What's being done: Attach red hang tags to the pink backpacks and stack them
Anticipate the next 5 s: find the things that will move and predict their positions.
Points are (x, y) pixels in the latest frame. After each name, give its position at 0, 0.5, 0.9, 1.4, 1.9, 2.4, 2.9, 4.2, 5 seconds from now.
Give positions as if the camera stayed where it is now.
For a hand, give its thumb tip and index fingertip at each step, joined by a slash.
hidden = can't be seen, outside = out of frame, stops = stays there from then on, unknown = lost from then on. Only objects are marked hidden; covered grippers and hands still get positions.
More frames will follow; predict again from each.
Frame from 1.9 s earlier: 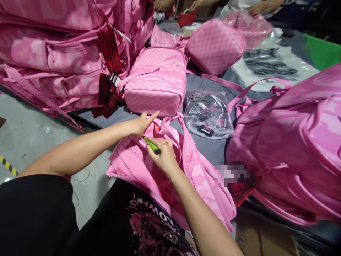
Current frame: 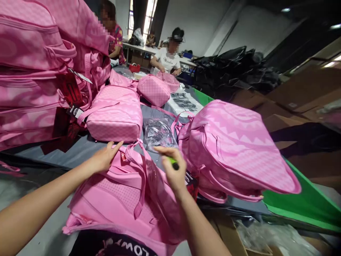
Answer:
green pen-shaped tool with black cap: (173, 162) (165, 161) (159, 160) (152, 159) (121, 200) (131, 171) (142, 172) (110, 167) (105, 165)
pink patterned backpack: (128, 199) (132, 190) (134, 188) (130, 206) (119, 224) (114, 225) (124, 212) (118, 199) (124, 204)
small black card with pink logo: hidden hidden (164, 146) (135, 158) (104, 190) (114, 164) hidden hidden hidden
left hand: (108, 162)/(122, 143) (107, 162)/(122, 143) (107, 162)/(122, 143) (112, 163)/(119, 141) (102, 178)/(109, 175) (96, 179)/(88, 163) (103, 182)/(89, 162) (99, 180)/(94, 166) (100, 180)/(93, 165)
right hand: (159, 155)/(153, 151) (163, 150)/(162, 143) (161, 149)/(161, 149) (143, 158)/(140, 156) (117, 186)/(104, 187) (121, 172)/(117, 171) (117, 177)/(117, 177) (103, 172)/(96, 170) (100, 169)/(103, 168)

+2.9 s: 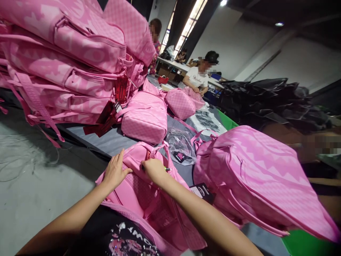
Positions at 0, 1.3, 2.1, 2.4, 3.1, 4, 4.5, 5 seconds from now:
green pen-shaped tool with black cap: (167, 169) (142, 157) (136, 154) (132, 157) hidden (183, 175) (187, 221) (233, 104)
pink patterned backpack: (147, 198) (142, 184) (145, 191) (143, 189) (147, 193) (155, 199) (173, 190) outside
left hand: (130, 167)/(124, 148) (129, 165)/(126, 152) (130, 165)/(126, 151) (128, 166)/(125, 151) (129, 166)/(126, 151) (129, 165)/(125, 154) (152, 175)/(166, 163) unknown
right hand: (145, 167)/(143, 167) (135, 159)/(130, 156) (133, 156)/(134, 156) (129, 160)/(131, 159) (133, 161)/(133, 161) (164, 174)/(161, 175) (176, 227)/(168, 218) (220, 106)/(223, 76)

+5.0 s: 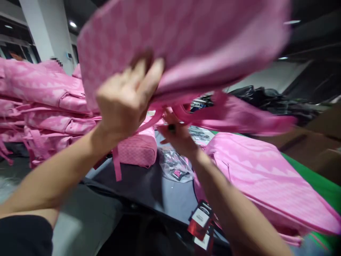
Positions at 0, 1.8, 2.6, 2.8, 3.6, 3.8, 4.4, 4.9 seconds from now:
green pen-shaped tool with black cap: (172, 128) outside (193, 213) (187, 205) (173, 203) (173, 205) (176, 207) (195, 207)
pink patterned backpack: (184, 57) (139, 128) stops
pink patterned backpack: (261, 181) (141, 202) (145, 206) (145, 207) (137, 219) (137, 220) (136, 222) (133, 218)
left hand: (146, 85)/(148, 71) (123, 190)/(102, 173) (122, 195)/(116, 187) unknown
right hand: (161, 131)/(162, 113) outside (187, 207)/(193, 203) (183, 205)/(191, 202) (171, 203)/(176, 193) (172, 203)/(177, 193) (172, 203)/(176, 195) (185, 194)/(181, 190)

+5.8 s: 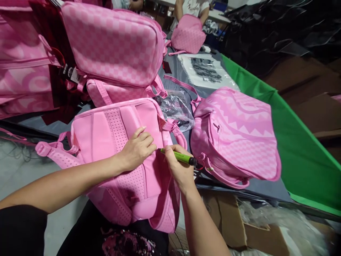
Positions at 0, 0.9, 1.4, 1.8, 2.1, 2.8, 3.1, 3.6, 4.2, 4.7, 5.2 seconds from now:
green pen-shaped tool with black cap: (178, 156) (172, 156) (203, 213) (175, 210) (162, 189) (164, 185) (169, 166) (159, 152) (162, 153) (155, 151) (156, 152)
pink patterned backpack: (125, 162) (125, 162) (137, 199) (152, 232) (149, 207) (150, 189) (149, 181) (147, 175) (145, 167) (147, 167) (144, 168)
left hand: (154, 147)/(150, 149) (156, 148)/(151, 146) (153, 162)/(141, 151) (146, 167)/(146, 164) (142, 149)/(155, 120) (147, 148)/(162, 118) (148, 142)/(159, 116) (147, 137)/(155, 116) (146, 135)/(155, 115) (147, 136)/(155, 115) (148, 137)/(157, 115)
right hand: (167, 145)/(165, 155) (161, 146)/(161, 152) (179, 186)/(191, 176) (158, 187)/(158, 174) (150, 176)/(148, 161) (152, 174)/(151, 159) (159, 159)/(160, 152) (153, 153)/(148, 147) (155, 152)/(152, 148) (150, 149)/(148, 146) (149, 149)/(149, 146)

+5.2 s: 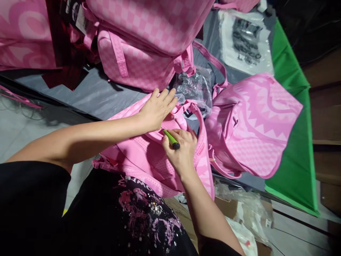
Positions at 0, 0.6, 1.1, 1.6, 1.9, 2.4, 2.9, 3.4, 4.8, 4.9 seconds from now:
green pen-shaped tool with black cap: (170, 139) (169, 138) (161, 138) (164, 140) (162, 139) (157, 133) (155, 133) (153, 132) (214, 109) (224, 113)
pink patterned backpack: (155, 151) (154, 153) (158, 155) (159, 154) (158, 155) (159, 156) (160, 154) (157, 156) (150, 148) (154, 153)
small black card with pink logo: hidden hidden hidden (192, 108) (192, 108) (192, 108) (192, 108) (192, 108) (205, 105) (201, 106)
left hand: (164, 121)/(181, 98) (163, 120)/(181, 99) (145, 124)/(171, 90) (141, 119)/(169, 92) (138, 119)/(149, 84) (136, 117)/(148, 85) (137, 117)/(148, 86) (137, 116)/(148, 86) (138, 116)/(148, 86) (142, 117)/(148, 87)
right hand: (165, 135)/(164, 131) (164, 135)/(163, 130) (159, 137)/(156, 130) (160, 138)/(156, 130) (159, 139)/(157, 131) (149, 131)/(148, 126) (148, 130)/(146, 126) (147, 128)/(145, 125) (203, 108)/(205, 110) (205, 109)/(201, 111)

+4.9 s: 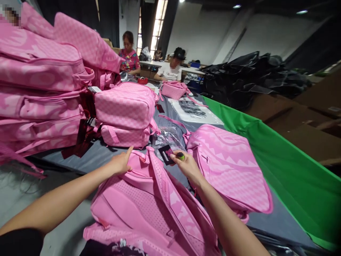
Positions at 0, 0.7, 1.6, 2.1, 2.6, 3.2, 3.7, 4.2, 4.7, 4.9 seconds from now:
green pen-shaped tool with black cap: (181, 156) (136, 177) hidden hidden (151, 114) (206, 180) (197, 186) (188, 193) (177, 200) (171, 201)
pink patterned backpack: (149, 206) (143, 211) (148, 206) (180, 202) outside (123, 74) stops
pink patterned backpack: (230, 167) (230, 167) (230, 167) (230, 167) (230, 167) (222, 165) (179, 170) (135, 174) (135, 186) (134, 184)
left hand: (130, 169)/(132, 147) (127, 183)/(120, 158) (119, 179)/(114, 161) (135, 205)/(162, 182) unknown
right hand: (168, 156)/(168, 157) (137, 177)/(136, 179) (149, 182)/(148, 185) unknown

